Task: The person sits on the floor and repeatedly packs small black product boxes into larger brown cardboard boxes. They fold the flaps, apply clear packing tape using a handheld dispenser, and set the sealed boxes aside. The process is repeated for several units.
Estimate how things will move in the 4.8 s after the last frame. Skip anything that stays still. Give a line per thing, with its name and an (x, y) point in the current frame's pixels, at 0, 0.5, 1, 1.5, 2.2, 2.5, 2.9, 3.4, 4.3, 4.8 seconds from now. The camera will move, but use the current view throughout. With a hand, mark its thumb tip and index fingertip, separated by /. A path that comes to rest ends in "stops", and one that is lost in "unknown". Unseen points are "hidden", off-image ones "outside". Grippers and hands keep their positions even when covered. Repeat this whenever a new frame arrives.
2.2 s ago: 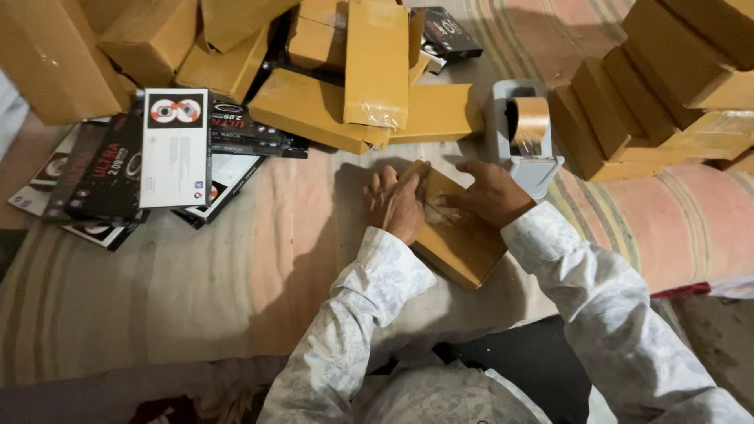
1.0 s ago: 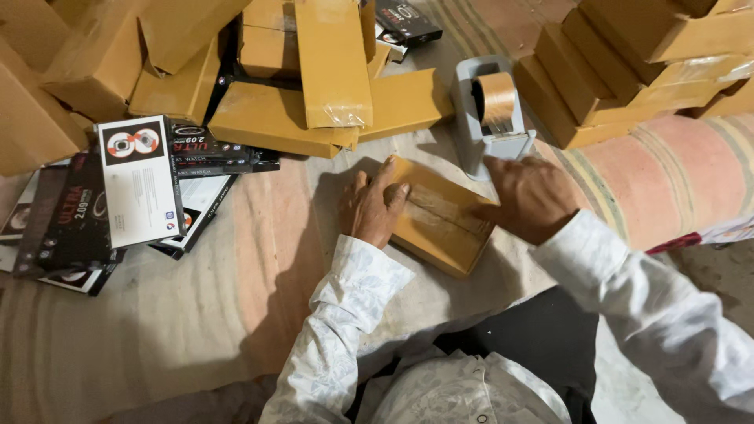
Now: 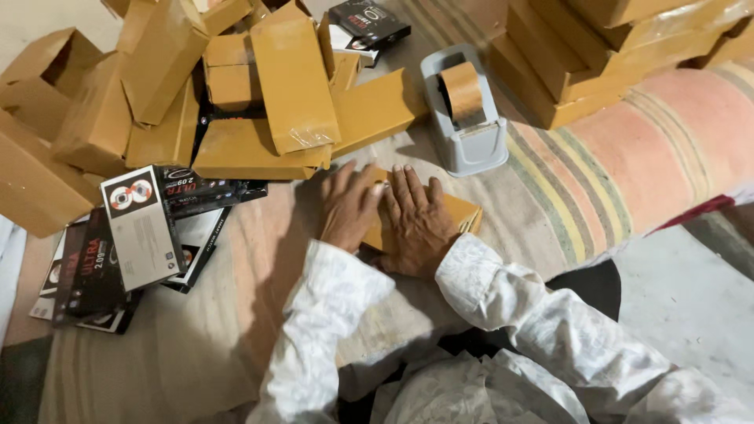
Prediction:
brown cardboard box with taped seam: (415, 214) (429, 222) (418, 226) stops
left hand: (377, 184)/(372, 163) (409, 196)/(393, 190) (399, 191)/(387, 198) (405, 189)/(394, 191) (398, 179)/(388, 190) (396, 182)/(387, 187) (403, 187)/(388, 190) (405, 199)/(390, 192) (403, 190)/(388, 193) (405, 189)/(385, 198)
right hand: (369, 257)/(390, 183) (429, 221)/(444, 172) (412, 197)/(438, 189) (421, 201)/(435, 192) (411, 188)/(431, 190) (428, 187)/(437, 183) (414, 197)/(438, 186) (414, 207)/(434, 187) (432, 189)/(442, 182) (435, 188)/(450, 176)

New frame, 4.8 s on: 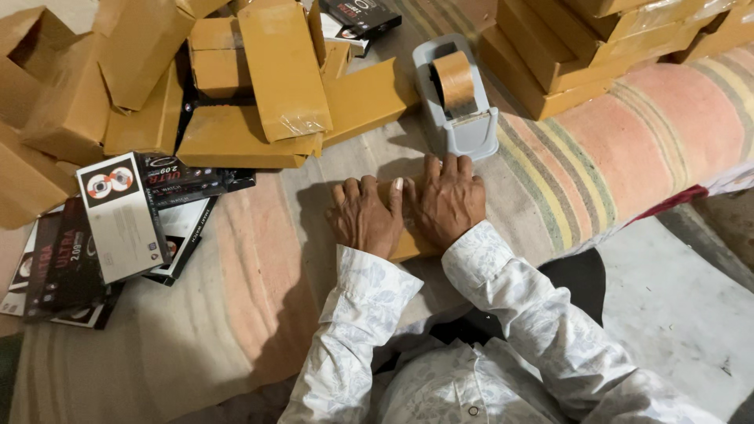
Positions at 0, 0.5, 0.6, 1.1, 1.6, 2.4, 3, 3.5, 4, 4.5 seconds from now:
brown cardboard box with taped seam: (406, 220) (409, 219) (409, 219) (385, 208) (390, 212) (394, 220) (391, 227) (393, 221) (401, 248) (465, 174)
left hand: (394, 182)/(374, 192) (396, 198)/(355, 191) (397, 201)/(357, 189) (388, 246)/(355, 206) (376, 202)/(364, 178) (385, 200)/(355, 194) (375, 247)/(361, 231) (344, 189)/(346, 197) (350, 232)/(346, 214) (401, 221)/(386, 181)
right hand: (424, 180)/(439, 167) (416, 196)/(456, 171) (418, 198)/(452, 172) (427, 239)/(429, 182) (386, 211)/(394, 174) (403, 207)/(431, 183) (408, 253)/(415, 218) (408, 188)/(426, 183) (434, 211)/(450, 175) (522, 181)/(538, 139)

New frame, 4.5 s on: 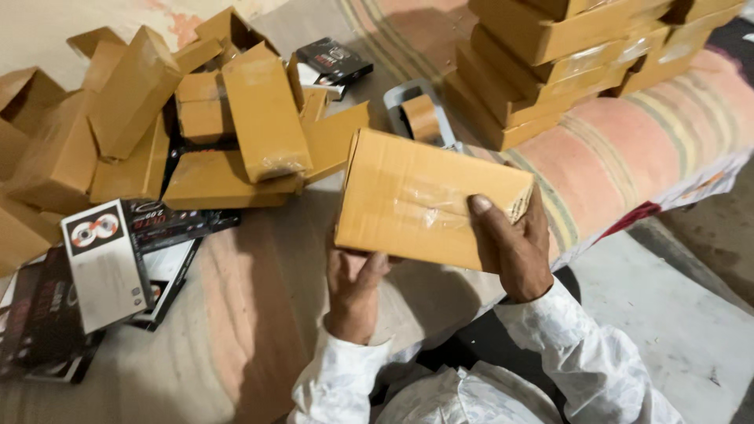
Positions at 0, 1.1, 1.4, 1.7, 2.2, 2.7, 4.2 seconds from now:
brown cardboard box with taped seam: (432, 201) outside outside hidden hidden hidden hidden
brown cardboard box with end flap: (266, 115) (266, 115) (266, 115) (266, 115) (266, 115) (274, 138) (356, 247)
black smartwatch box with white back: (106, 266) (106, 266) (106, 266) (106, 266) (106, 266) (106, 266) (320, 233)
left hand: (377, 247)/(361, 211) (460, 253)/(440, 224) (461, 251)/(439, 222) (471, 257)/(447, 230) (323, 169)/(261, 146) (324, 201)/(266, 176) (331, 280)/(280, 229)
right hand: (481, 205)/(495, 168) (599, 46)/outside (608, 76)/(630, 45) (603, 87)/(622, 59) (397, 270)/(392, 253) (402, 260)/(402, 249) (397, 228)/(384, 210)

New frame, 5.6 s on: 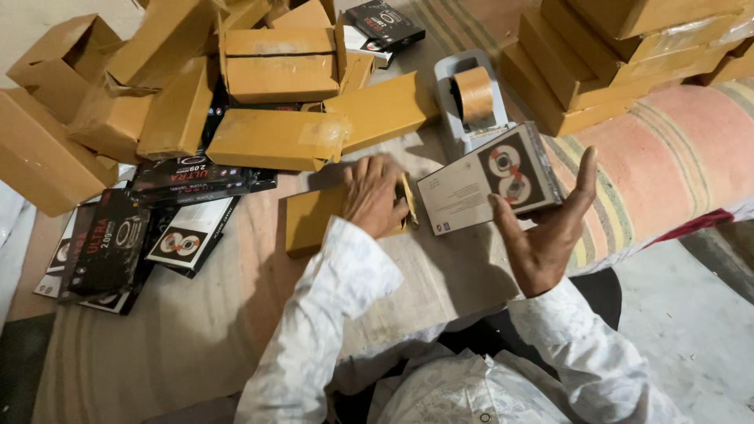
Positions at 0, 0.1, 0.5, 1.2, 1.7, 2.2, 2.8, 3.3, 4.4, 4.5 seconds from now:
brown cardboard box with end flap: (345, 216) (342, 217) (326, 231) (418, 218) (416, 217) (421, 207) (388, 210) (373, 209) (366, 220) (365, 220)
black smartwatch box with white back: (489, 179) (478, 180) (467, 178) (452, 221) (452, 221) (646, 135) (508, 146) (375, 212) (366, 204) (366, 198)
left hand: (400, 206)/(395, 180) (399, 204)/(389, 175) (381, 176)/(365, 174) (406, 212)/(410, 199) (381, 194)/(393, 185) (393, 181)/(398, 189) (349, 157)/(372, 179) (313, 156)/(351, 161) (326, 181)/(339, 177) (330, 178)/(336, 173)
right hand: (494, 198)/(586, 156) (481, 199)/(554, 163) (449, 222)/(457, 185) (461, 186)/(445, 189) (466, 220)/(457, 200) (665, 168)/outside (511, 186)/(631, 152) (408, 253)/(405, 226) (415, 205)/(407, 188) (421, 186)/(420, 153)

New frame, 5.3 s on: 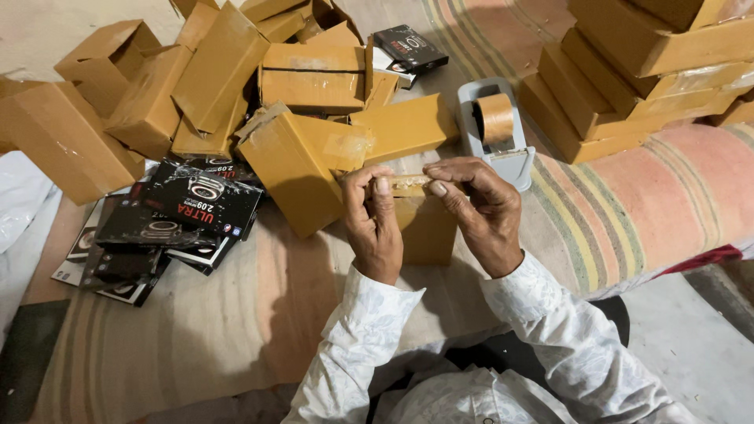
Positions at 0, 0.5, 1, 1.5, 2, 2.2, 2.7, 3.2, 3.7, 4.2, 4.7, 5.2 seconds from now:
brown cardboard box with end flap: (415, 217) (417, 221) (419, 218) (422, 201) (389, 235) (390, 234) (386, 235) (388, 237) (390, 239) (393, 246) (399, 243) (400, 242)
strip of clear packing tape: hidden hidden hidden hidden hidden (499, 137) (496, 136) (502, 157) (506, 170) (489, 232) (450, 232) (451, 233)
left hand: (382, 182)/(384, 174) (388, 206)/(388, 190) (460, 229)/(392, 183) (438, 235)/(448, 170) (471, 235)/(459, 205) (479, 234)/(470, 198) (477, 227)/(481, 181) (474, 232)/(479, 185) (477, 229)/(482, 185) (467, 257)/(448, 188) (465, 270)/(406, 211) (453, 276)/(406, 206)
right hand: (438, 187)/(435, 176) (449, 218)/(435, 202) (481, 217)/(444, 192) (517, 227)/(473, 205) (529, 145)/(543, 136) (508, 132)/(528, 120) (505, 120)/(523, 102) (515, 165)/(534, 153) (505, 184)/(505, 187) (496, 226)/(497, 214) (454, 227)/(444, 183) (453, 238)/(454, 188)

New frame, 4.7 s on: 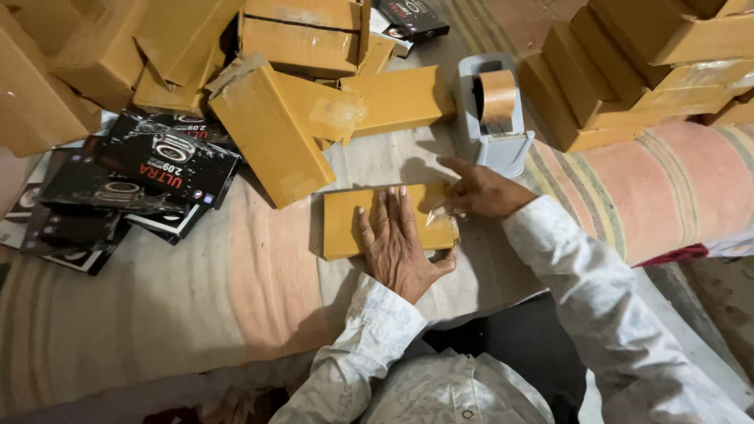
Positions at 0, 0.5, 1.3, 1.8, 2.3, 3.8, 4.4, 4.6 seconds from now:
brown cardboard box with end flap: (389, 220) (388, 218) (438, 212) (429, 191) (429, 192) (403, 229) (408, 221) (414, 223)
strip of clear packing tape: (441, 212) (440, 212) (445, 170) (430, 151) (429, 165) hidden hidden hidden
left hand: (454, 253)/(400, 187) (441, 258)/(399, 181) (467, 226)/(373, 146) (444, 175)/(395, 145) (430, 167)/(394, 161) (337, 179)/(346, 181) (411, 222)/(388, 184) (414, 267)/(396, 204)
right hand: (447, 207)/(439, 159) (443, 218)/(447, 165) (466, 196)/(492, 130) (456, 180)/(469, 146) (438, 161)/(470, 145) (441, 174)/(447, 195) (407, 245)/(433, 186) (432, 259)/(447, 206)

